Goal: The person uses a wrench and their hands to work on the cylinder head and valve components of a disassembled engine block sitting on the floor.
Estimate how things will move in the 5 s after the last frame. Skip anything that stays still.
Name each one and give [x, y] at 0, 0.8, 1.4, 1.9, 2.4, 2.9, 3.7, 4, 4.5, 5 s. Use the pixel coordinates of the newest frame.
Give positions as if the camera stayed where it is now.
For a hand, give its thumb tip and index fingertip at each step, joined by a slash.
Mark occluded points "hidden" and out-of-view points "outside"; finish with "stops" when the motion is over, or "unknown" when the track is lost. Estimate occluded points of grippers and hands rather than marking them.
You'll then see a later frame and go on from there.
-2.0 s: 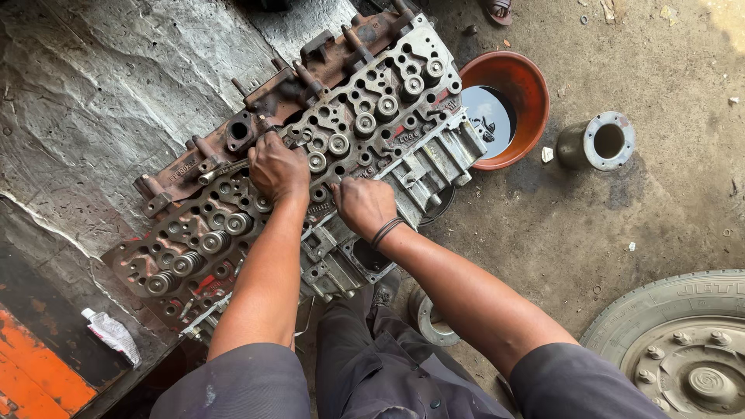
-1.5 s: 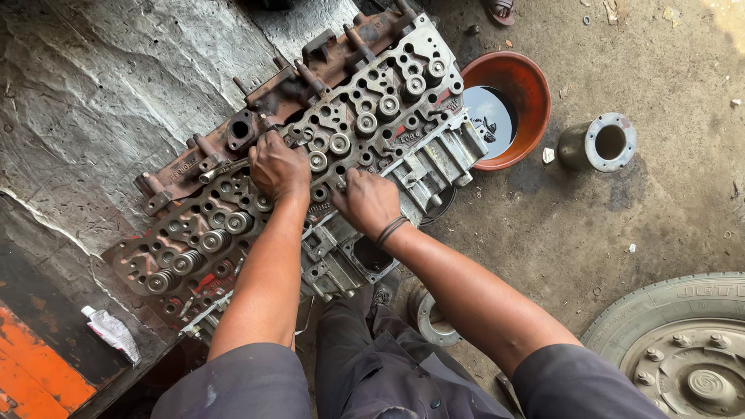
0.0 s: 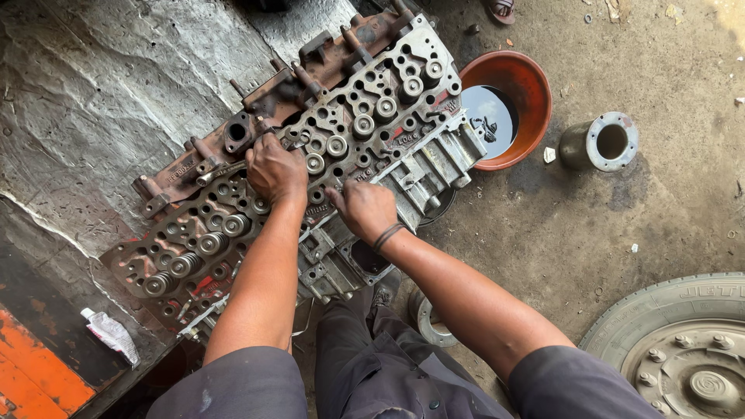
small metal nut: hidden hidden hidden [362, 205] [353, 199] [336, 195] stops
right hand: [332, 194]/[355, 205] [333, 194]/[354, 198] [335, 194]/[353, 201] [372, 203]/[362, 199] [355, 198]/[353, 201] [338, 202]/[336, 191] [333, 202]/[349, 202] [330, 202]/[338, 197] [330, 199]/[349, 198] [335, 205]/[346, 202]

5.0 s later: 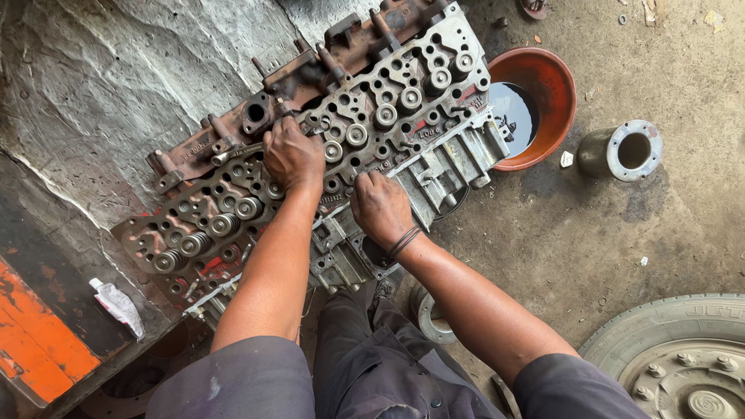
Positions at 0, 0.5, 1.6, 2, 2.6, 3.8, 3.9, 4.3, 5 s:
long ring spanner: [267, 144] [267, 144] [269, 142] [269, 141] [269, 141] [270, 141] [277, 140] [320, 156] [340, 190]
small open-ended wrench: hidden hidden hidden hidden hidden hidden hidden [344, 151] [351, 227]
left hand: [304, 138]/[295, 131] [305, 137]/[295, 130] [306, 136]/[296, 128] [307, 134]/[296, 126] [307, 133]/[296, 126] [309, 135]/[297, 125] [315, 132]/[306, 123] [340, 140]/[329, 148] [359, 216]/[366, 212]
right hand: [352, 191]/[364, 189] [349, 178]/[364, 184] [355, 188]/[370, 185] [351, 182]/[367, 187] [351, 184]/[368, 196] [353, 193]/[371, 192] [365, 212]/[380, 212] [422, 266]/[436, 264] [409, 260]/[408, 261]

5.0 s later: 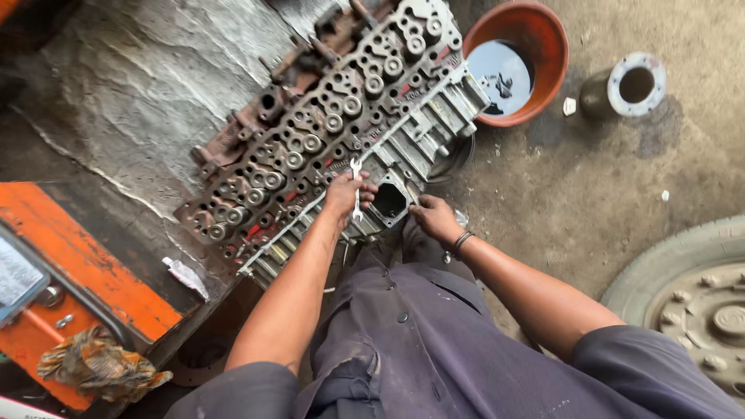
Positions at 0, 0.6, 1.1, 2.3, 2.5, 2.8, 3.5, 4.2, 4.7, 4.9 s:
long ring spanner: [339, 155] [357, 178] [361, 175] [364, 178] [369, 170] [385, 141] [376, 133] [381, 135] [377, 137] [376, 138]
small open-ended wrench: [356, 190] [357, 182] [358, 177] [351, 169] [354, 171] [357, 175] [349, 178] [346, 169] stops
left hand: [361, 179]/[367, 174] [355, 164]/[360, 153] [353, 161]/[358, 152] [347, 161]/[352, 152] [347, 158]/[354, 152] [345, 153]/[357, 153] [345, 163]/[353, 161] [352, 163]/[358, 167] [351, 159]/[357, 164] [349, 156]/[355, 163]
right hand: [411, 208]/[412, 211] [395, 180]/[408, 186] [384, 160]/[391, 168] [364, 170]/[363, 178] [375, 168]/[382, 181] [373, 141]/[389, 144] [379, 139]/[394, 125] [377, 139]/[403, 131] [374, 138]/[397, 133] [372, 138]/[397, 135]

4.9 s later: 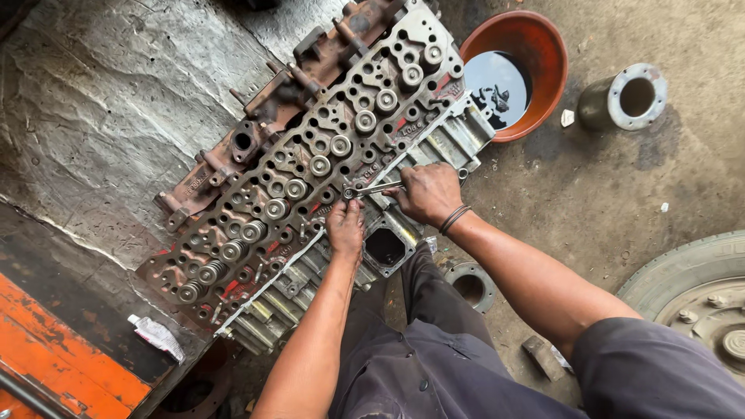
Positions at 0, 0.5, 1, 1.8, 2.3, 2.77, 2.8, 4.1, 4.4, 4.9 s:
long ring spanner: [387, 186] [387, 187] [371, 246] [322, 197] [349, 220] [375, 242] [372, 249] [392, 224] [403, 238] [381, 224]
small open-ended wrench: [350, 213] [359, 199] [339, 243] [242, 227] hidden hidden hidden hidden hidden hidden
left hand: [353, 199]/[361, 206] [366, 210]/[367, 222] [347, 247]/[338, 245] [271, 225]/[258, 218] [426, 104]/[400, 70] [408, 300]/[399, 273] [400, 310]/[392, 282] [408, 251]/[408, 232] [390, 271]/[405, 253] [339, 307]/[327, 271]
right hand: [384, 191]/[411, 185] [377, 190]/[395, 184] [369, 210]/[364, 224] [451, 244]/[455, 246] [527, 250]/[525, 255] [455, 243]/[459, 242] [451, 244]/[454, 242] [475, 273]/[477, 276] [407, 233]/[416, 225] [371, 207]/[369, 220]

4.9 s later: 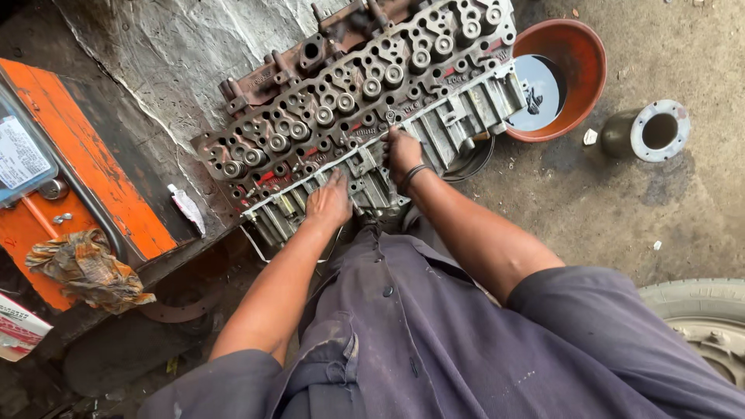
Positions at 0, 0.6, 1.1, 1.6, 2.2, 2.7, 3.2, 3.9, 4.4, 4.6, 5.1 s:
long ring spanner: [393, 154] [428, 109] [426, 107] [401, 148] [420, 94] [428, 125] [432, 133] [421, 94] [422, 137] [387, 159] [415, 94]
left hand: [344, 201]/[342, 168] [340, 221]/[345, 187] [340, 218]/[345, 189] [338, 216]/[345, 188] [341, 220]/[345, 188] [342, 219]/[346, 187] stops
right hand: [392, 130]/[387, 141] [395, 112]/[414, 124] [397, 113]/[410, 116] [385, 113]/[391, 140] [385, 112]/[397, 108] [392, 120]/[403, 118] [394, 119]/[402, 129] [392, 116]/[402, 112] [394, 116]/[398, 131] [388, 122]/[378, 135] [394, 102]/[406, 115]

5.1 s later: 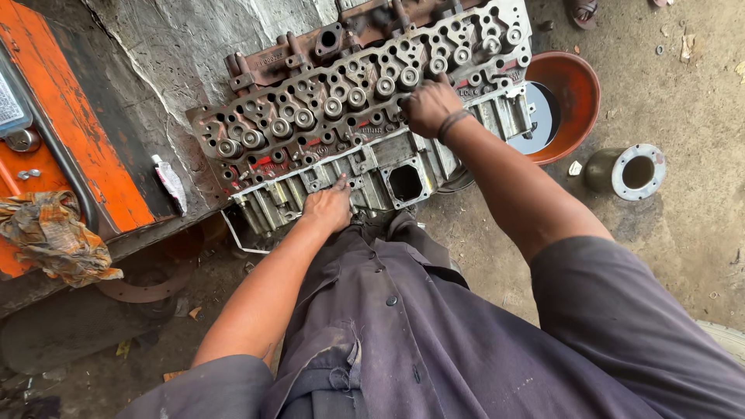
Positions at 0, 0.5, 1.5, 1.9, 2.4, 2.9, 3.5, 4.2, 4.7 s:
long ring spanner: [430, 99] [382, 164] [391, 158] [443, 129] [428, 137] [436, 141] [428, 104] [433, 123] [429, 110]
right hand: [410, 103]/[419, 119] [399, 125]/[388, 137] [406, 121]/[396, 134] [413, 118]/[420, 129] [405, 115]/[407, 129] [416, 122]/[417, 131] [411, 111]/[413, 118] [407, 116]/[410, 124] [406, 107]/[415, 120]

